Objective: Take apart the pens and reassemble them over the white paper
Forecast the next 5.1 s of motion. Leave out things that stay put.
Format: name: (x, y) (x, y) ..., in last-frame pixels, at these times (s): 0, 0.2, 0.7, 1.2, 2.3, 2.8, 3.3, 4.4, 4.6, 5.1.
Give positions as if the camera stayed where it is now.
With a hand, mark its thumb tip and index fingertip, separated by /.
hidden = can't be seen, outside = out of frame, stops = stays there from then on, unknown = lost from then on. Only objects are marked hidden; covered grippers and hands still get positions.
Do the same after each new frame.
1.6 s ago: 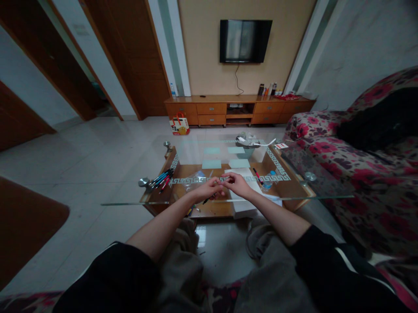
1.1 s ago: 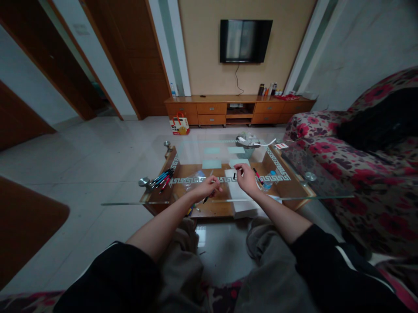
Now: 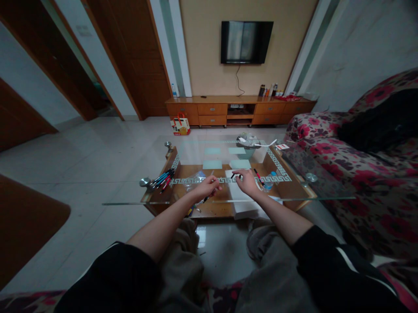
teal pen barrel: (210, 195) (210, 195) (209, 195) (210, 194) (213, 187) stops
black pen grip section: (233, 176) (230, 177) (228, 176) (227, 178) (222, 184) stops
left hand: (221, 181)/(218, 184) (222, 182)/(219, 185) (222, 183)/(220, 187) (223, 185)/(220, 188) (221, 192)/(219, 186) (223, 190)/(220, 187) (224, 192)/(220, 189) stops
right hand: (237, 177)/(232, 173) (234, 174)/(233, 172) (233, 173)/(232, 172) (230, 175)/(229, 173) (226, 182)/(225, 181) (226, 181)/(226, 183) (225, 182)/(228, 189) (223, 185)/(225, 191) (223, 188)/(224, 188) (223, 185)/(226, 191)

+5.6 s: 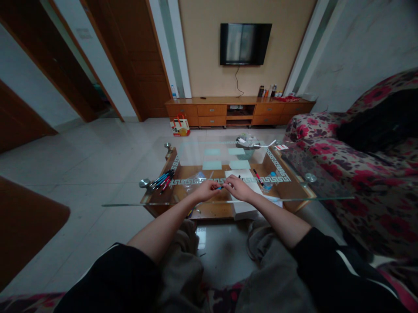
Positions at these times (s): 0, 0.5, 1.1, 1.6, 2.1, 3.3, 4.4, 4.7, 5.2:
teal pen barrel: (216, 188) (216, 185) (221, 181) stops
black pen grip section: (223, 185) (220, 178) (226, 173) (228, 176) (227, 178) stops
left hand: (222, 191)/(221, 192) (221, 187)/(221, 185) (228, 180)/(229, 176) (226, 185)/(230, 185) (225, 187)/(228, 186) (221, 185)/(225, 179) stops
right hand: (224, 185)/(225, 188) (243, 175)/(241, 167) (242, 180)/(239, 173) (239, 181)/(235, 177) (235, 181)/(234, 176) (238, 177)/(233, 175) (236, 178)/(231, 176) stops

